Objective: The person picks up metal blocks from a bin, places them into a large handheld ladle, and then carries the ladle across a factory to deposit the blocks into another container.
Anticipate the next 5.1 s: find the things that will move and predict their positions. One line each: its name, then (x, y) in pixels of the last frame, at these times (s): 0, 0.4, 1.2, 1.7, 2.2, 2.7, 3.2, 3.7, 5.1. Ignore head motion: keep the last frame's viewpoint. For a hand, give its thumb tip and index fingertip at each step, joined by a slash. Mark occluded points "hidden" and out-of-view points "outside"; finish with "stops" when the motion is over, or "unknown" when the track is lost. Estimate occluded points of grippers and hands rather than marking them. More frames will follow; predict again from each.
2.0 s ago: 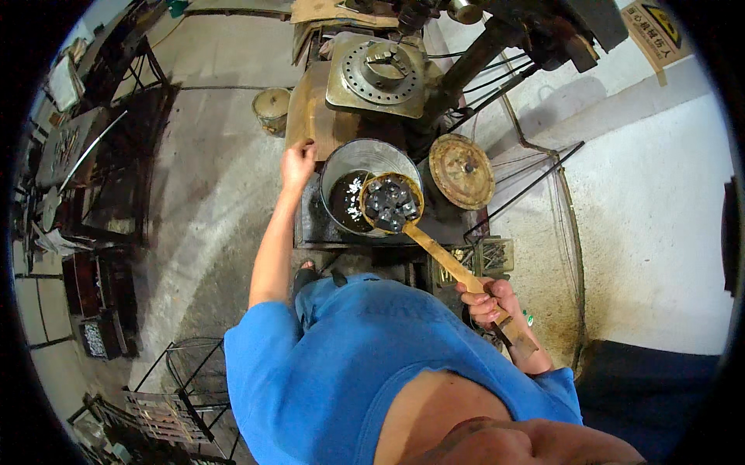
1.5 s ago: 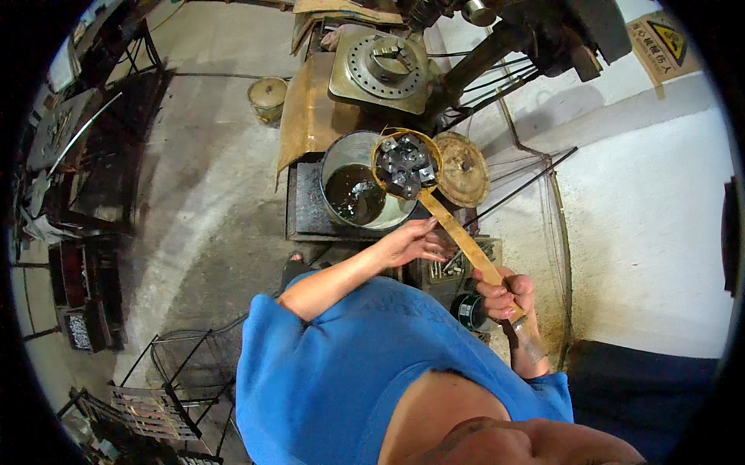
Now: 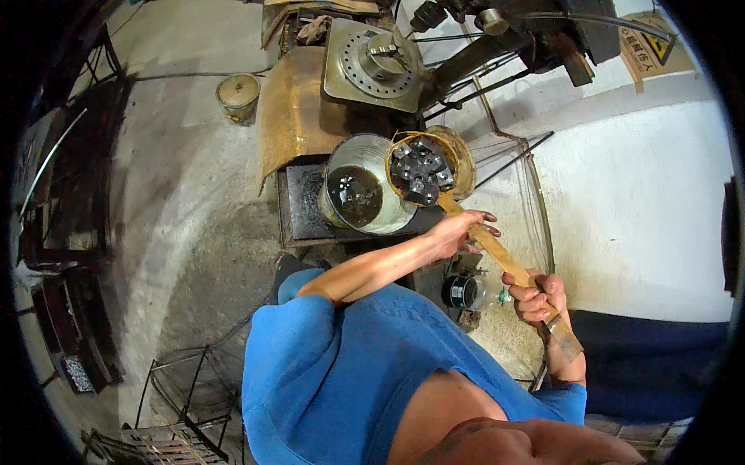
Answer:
woven ladle with long bamboo handle: (446, 202) (445, 206) (445, 198) (449, 200) (444, 202) (452, 196) (301, 189) (117, 277) (39, 316)
heap of shiny metal blocks: (420, 170) (420, 173) (415, 171) (419, 176) (415, 179) (421, 167) (247, 176) (96, 289) hidden
left hand: (483, 218)/(495, 221) (481, 222)/(492, 227) (482, 205)/(492, 206) (480, 205)/(490, 207) (469, 201)/(478, 202) (483, 200)/(491, 203) (355, 171)/(371, 169) (136, 233)/(141, 217) (106, 398)/(111, 396)
right hand: (551, 284)/(515, 279) (552, 283)/(514, 279) (554, 263)/(520, 264) (552, 255)/(519, 259) (544, 246)/(515, 252) (563, 259)/(529, 263) (473, 236)/(420, 249) (123, 228)/(133, 261) (51, 306)/(51, 300)

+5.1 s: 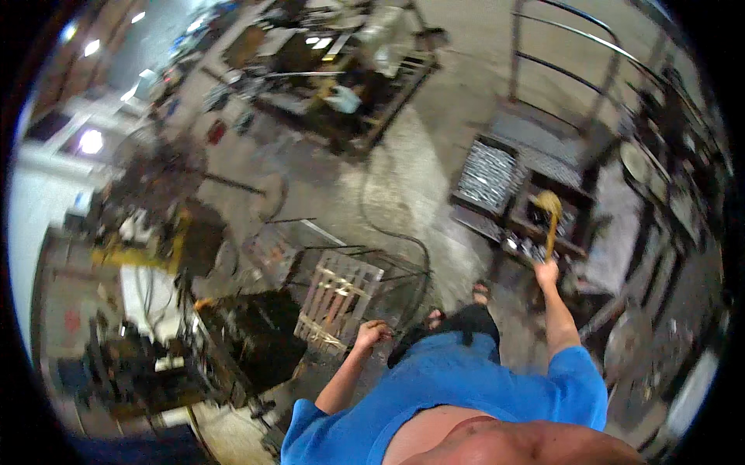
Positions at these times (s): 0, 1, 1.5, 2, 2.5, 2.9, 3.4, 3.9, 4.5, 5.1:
woven ladle with long bamboo handle: (553, 222) (586, 222) (424, 209) (274, 340) (270, 300) (275, 311) (265, 327) (258, 398) (243, 425) (236, 424)
left hand: (385, 326)/(387, 322) (360, 345)/(362, 339) (342, 399)/(344, 396) (350, 442)/(349, 438) (330, 458)/(327, 456) (282, 449)/(281, 446) (219, 421)/(216, 416) (208, 388)/(204, 381) (214, 376)/(211, 364) (215, 373)/(212, 364)
right hand: (537, 262)/(542, 264) (536, 268)/(542, 267) (434, 260)/(440, 267) (314, 367)/(319, 370) (303, 335)/(307, 330) (297, 330)/(300, 338) (287, 350)/(289, 356) (280, 422)/(280, 423) (258, 455)/(259, 453) (249, 453)/(251, 451)

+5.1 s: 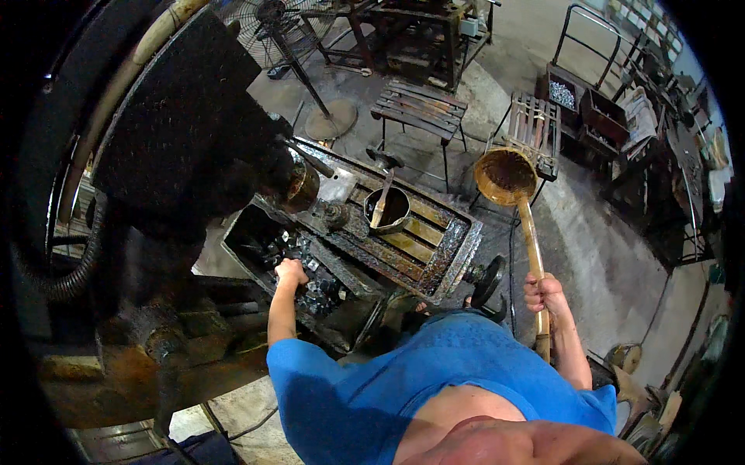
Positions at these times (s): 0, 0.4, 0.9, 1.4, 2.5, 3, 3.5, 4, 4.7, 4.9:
woven ladle with long bamboo handle: (523, 207) (516, 217) (498, 234) (487, 251) (487, 250) (467, 275) (465, 272) stops
handful of square metal blocks: hidden hidden hidden hidden (410, 239) (439, 246) (438, 244) (442, 242) hidden hidden
handful of square metal blocks: hidden hidden hidden hidden hidden hidden hidden (297, 256) (435, 244) (432, 244)
left hand: (303, 279)/(295, 266) (301, 277)/(296, 267) (302, 282)/(297, 264) (302, 279)/(294, 265) (412, 246)/(403, 227) (311, 258)/(302, 250) (318, 263)/(306, 255) (310, 259)/(296, 254) (305, 245)/(293, 238) (308, 255)/(296, 235)
right hand: (536, 286)/(535, 282) (535, 298)/(533, 293) (530, 313)/(525, 309) (522, 328)/(513, 322) (546, 309)/(532, 308) (526, 321)/(514, 324) (526, 325)/(514, 327) (524, 330)/(511, 328) (527, 319)/(514, 321) (526, 320)/(514, 322)

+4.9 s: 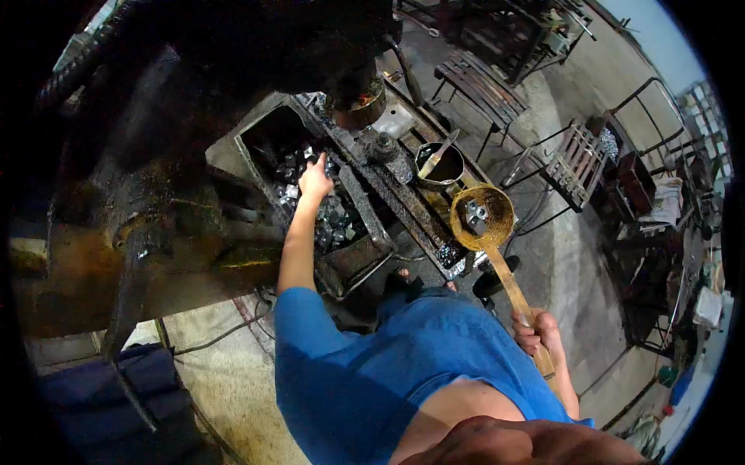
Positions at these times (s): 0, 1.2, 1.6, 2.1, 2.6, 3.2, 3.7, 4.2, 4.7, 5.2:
handful of square metal blocks: hidden (473, 213) (493, 211) hidden hidden hidden hidden hidden hidden hidden
handful of square metal blocks: hidden hidden hidden hidden hidden (331, 197) (358, 200) hidden hidden hidden
left hand: (327, 178)/(322, 154) (476, 221)/(479, 196) (333, 208)/(329, 181) (337, 210)/(335, 194) (331, 210)/(333, 198) (330, 205)/(331, 202) (359, 198)/(350, 180) (365, 180)/(364, 169) (349, 232)/(352, 232) (348, 222)/(350, 223)
right hand: (535, 322)/(522, 320) (540, 317)/(525, 315) (541, 307)/(525, 312) (534, 315)/(521, 314) (529, 318)/(518, 315) (525, 320)/(515, 316) (528, 318)/(516, 315) (535, 308)/(521, 310) (534, 311)/(521, 312) (526, 321)/(517, 315)

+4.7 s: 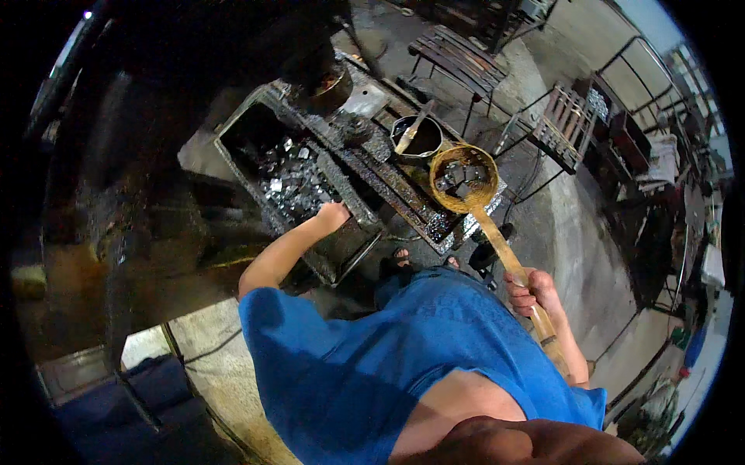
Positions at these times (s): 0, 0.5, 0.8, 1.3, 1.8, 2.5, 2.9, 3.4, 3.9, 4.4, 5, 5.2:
handful of square metal blocks: hidden hidden hidden hidden hidden (314, 198) (471, 188) hidden hidden hidden hidden hidden
left hand: (338, 218)/(341, 218) (336, 209)/(339, 209) (340, 214)/(345, 209) (331, 212)/(338, 207) (338, 223)/(345, 216) (323, 208)/(312, 191) (468, 204)/(467, 178) (323, 190)/(319, 180) (337, 211)/(336, 195) (335, 210)/(321, 195) (330, 210)/(328, 204) (337, 207)/(332, 202)
right hand: (529, 277)/(516, 280) (522, 288)/(512, 283) (523, 287)/(512, 284) (521, 289)/(509, 285) (520, 291)/(506, 286) (523, 288)/(509, 284) (526, 282)/(513, 279) (530, 277)/(517, 278) (527, 280)/(514, 281) (524, 283)/(513, 283) (520, 289)/(508, 284) (516, 288)/(504, 284)

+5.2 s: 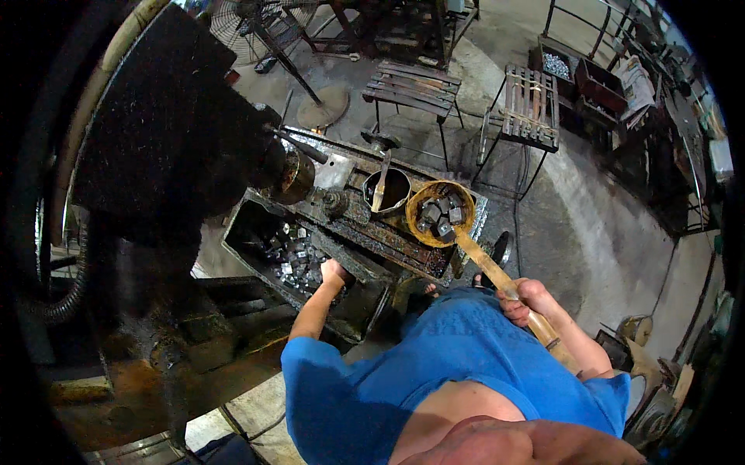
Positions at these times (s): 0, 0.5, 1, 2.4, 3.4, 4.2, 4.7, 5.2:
handful of square metal blocks: hidden hidden hidden hidden (347, 280) (444, 209) hidden hidden
left hand: (349, 269)/(343, 265) (351, 263)/(344, 257) (342, 270)/(340, 266) (350, 280)/(349, 276) (347, 286)/(351, 285) (443, 216)/(440, 190) (345, 285)/(339, 271) (354, 288)/(360, 282)
right hand: (519, 298)/(506, 298) (520, 297)/(508, 297) (520, 294)/(507, 295) (521, 284)/(514, 290) (519, 299)/(506, 298) (521, 285)/(510, 289) (525, 277)/(516, 285) (521, 285)/(513, 291)

